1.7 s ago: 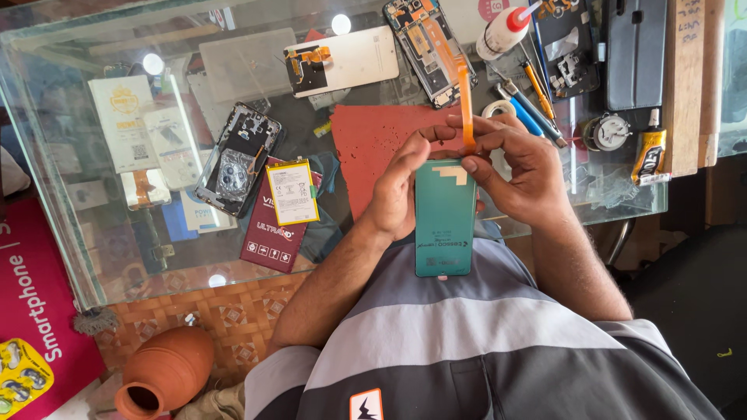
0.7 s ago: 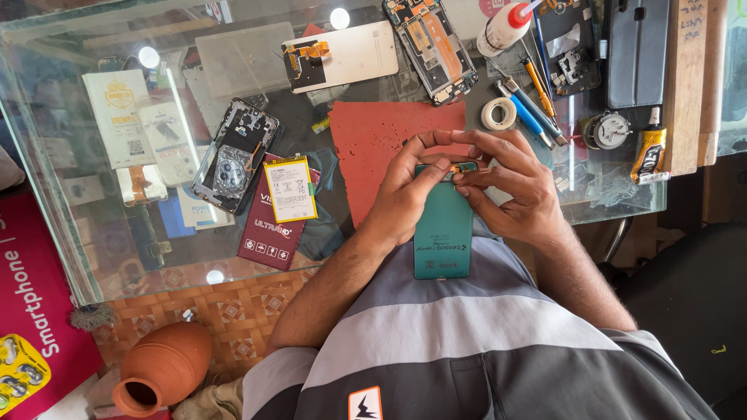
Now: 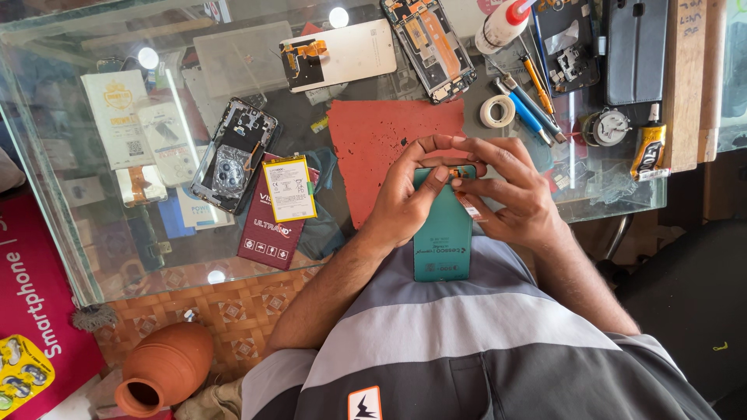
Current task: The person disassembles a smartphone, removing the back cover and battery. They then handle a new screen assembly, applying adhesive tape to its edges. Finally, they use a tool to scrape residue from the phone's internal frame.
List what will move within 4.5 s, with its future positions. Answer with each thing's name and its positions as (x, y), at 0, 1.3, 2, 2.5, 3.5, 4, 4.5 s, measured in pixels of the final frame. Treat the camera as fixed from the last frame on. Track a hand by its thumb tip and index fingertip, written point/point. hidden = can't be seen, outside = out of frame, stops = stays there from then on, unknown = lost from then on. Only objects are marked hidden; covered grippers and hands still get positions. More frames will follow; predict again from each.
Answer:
teal phone screen assembly with orange flex cable: (442, 223) (384, 160) (396, 154) stops
white adhesive tape roll: (497, 111) (497, 111) (515, 184) (602, 195) (442, 148) stops
left hand: (447, 167)/(455, 143) (381, 118)/(371, 102) (472, 150)/(475, 130) (537, 249)/(556, 189) (439, 127)/(450, 128) (432, 126)/(442, 126) (434, 128)/(443, 129)
right hand: (458, 194)/(459, 181) (515, 135)/(517, 112) (516, 193)/(512, 158) (591, 209)/(594, 201) (551, 218)/(590, 220) (477, 214)/(514, 146) (462, 247)/(470, 183)

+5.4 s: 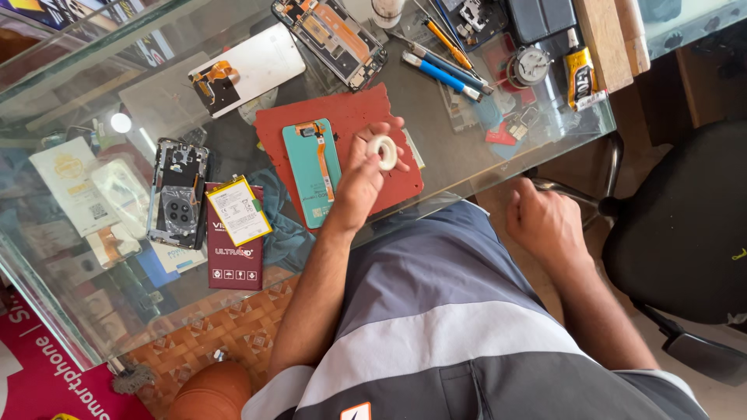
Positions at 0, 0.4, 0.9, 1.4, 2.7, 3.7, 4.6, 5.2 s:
white adhesive tape roll: (382, 153) (410, 179) (413, 194) (411, 196) (404, 186) (413, 190) (419, 186) (426, 189)
left hand: (374, 152)/(386, 128) (392, 171)/(411, 158) (397, 199)/(409, 175) (403, 207)/(406, 178) (426, 211)/(403, 196) (431, 203)/(405, 199) (431, 202)/(408, 196) (428, 196)/(408, 201)
right hand: (514, 201)/(519, 192) (419, 206)/(419, 173) (427, 201)/(413, 208) (435, 205)/(414, 206) (420, 198)/(429, 184) (436, 196)/(444, 181) (447, 186)/(453, 176) (443, 186)/(455, 178)

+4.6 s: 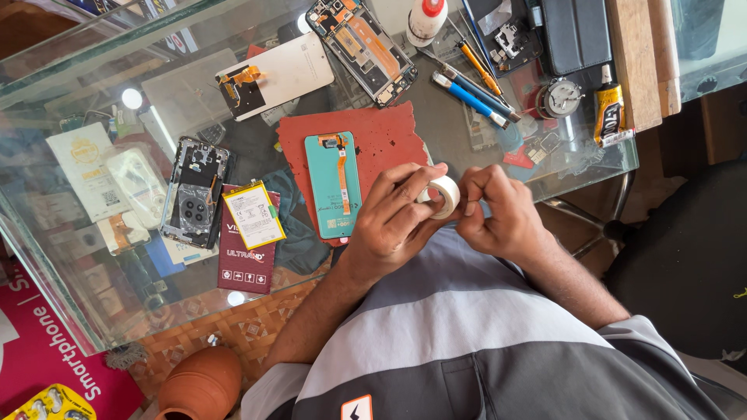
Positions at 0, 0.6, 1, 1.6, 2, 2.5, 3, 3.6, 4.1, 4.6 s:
white adhesive tape roll: (441, 197) (448, 201) (445, 197) (435, 191) (437, 191) (457, 193) (460, 200) (458, 183) stops
strip of white tape: hidden hidden hidden hidden hidden hidden (489, 184) (484, 169) stops
left hand: (453, 215)/(430, 207) (451, 208)/(430, 211) (453, 213)/(433, 208) (449, 206)/(430, 198) (449, 206)/(431, 198) (464, 206)/(451, 192) (453, 207)/(452, 196) (450, 195)/(461, 169) stops
right hand: (468, 200)/(475, 190) (464, 199)/(478, 192) (464, 199)/(474, 193) (454, 199)/(464, 188) (460, 194)/(464, 186) (487, 183)/(495, 177) (501, 181)/(516, 180) (499, 166)/(513, 163) (513, 161)/(529, 155) (504, 194)/(498, 165)

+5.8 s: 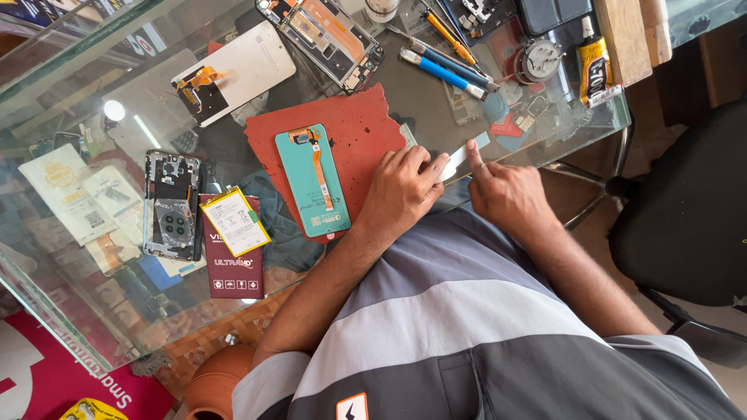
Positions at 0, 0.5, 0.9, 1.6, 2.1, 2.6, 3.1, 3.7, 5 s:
left hand: (437, 184)/(445, 156) (438, 185)/(448, 154) (433, 183)/(448, 156) (432, 179)/(448, 150) (430, 176)/(445, 148) (431, 175)/(443, 148) (430, 177)/(436, 148) (429, 177)/(435, 149) (449, 167)/(433, 171)
right hand: (475, 179)/(471, 141) (461, 189)/(453, 158) (468, 190)/(452, 165) (509, 97)/(507, 72) (508, 91)/(514, 87) (479, 155)/(492, 128) (461, 163)/(469, 159) (458, 168)/(461, 165) (498, 138)/(499, 120)

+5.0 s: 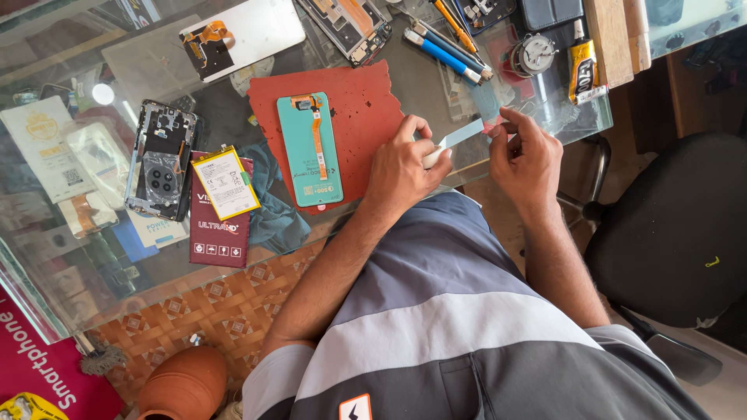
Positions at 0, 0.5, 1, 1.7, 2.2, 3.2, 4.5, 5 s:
teal phone screen assembly with orange flex cable: (309, 149) (309, 149) (309, 149) (309, 149) (320, 153) (329, 156) (394, 192) (396, 182)
white adhesive tape roll: (433, 157) (417, 169) (400, 159) (475, 91) stops
strip of white tape: (467, 131) (467, 131) (467, 131) (467, 131) (467, 131) hidden hidden (425, 139)
left hand: (449, 153)/(432, 156) (414, 158)/(417, 175) (436, 159)/(410, 163) (450, 126)/(431, 67) (345, 137)/(271, 106) (344, 130)/(288, 92) (415, 141)/(427, 146) (406, 139)/(410, 141)
right hand: (499, 128)/(502, 110) (495, 128)/(494, 116) (497, 128)/(494, 115) (496, 147)/(502, 125) (496, 146)/(501, 132) (504, 153)/(503, 141) (449, 164)/(435, 142) (449, 160)/(445, 150)

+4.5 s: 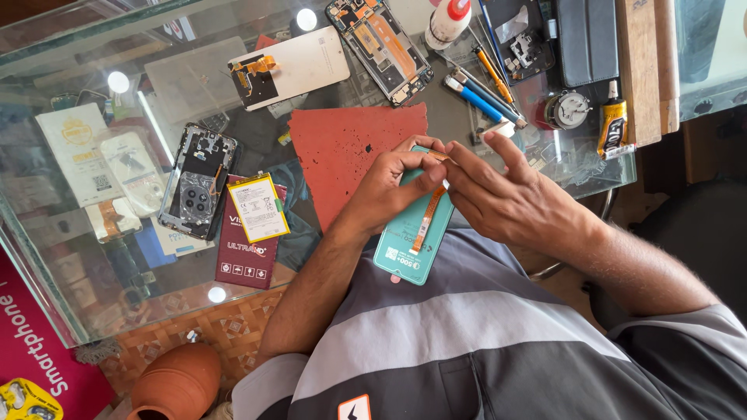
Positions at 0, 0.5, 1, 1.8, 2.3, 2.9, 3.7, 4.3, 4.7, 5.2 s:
teal phone screen assembly with orange flex cable: (417, 218) (420, 209) (428, 213) (425, 210) (421, 208) (355, 181) stops
strip of white tape: hidden (448, 172) (452, 180) (464, 182) (464, 170) (461, 164) (444, 193) (438, 193) stops
left hand: (442, 174)/(450, 178) (432, 170)/(434, 172) (446, 190)/(441, 184) (451, 188)/(441, 177) (435, 187)/(429, 177) (366, 157)/(354, 130) (405, 183)/(420, 186) (419, 186)/(428, 187) stops
right hand: (469, 196)/(458, 174) (472, 193)/(469, 184) (467, 188)/(467, 175) (471, 185)/(482, 187) (479, 169)/(490, 178) (478, 165)/(490, 173) (456, 186)/(477, 205) (437, 199)/(462, 212) stops

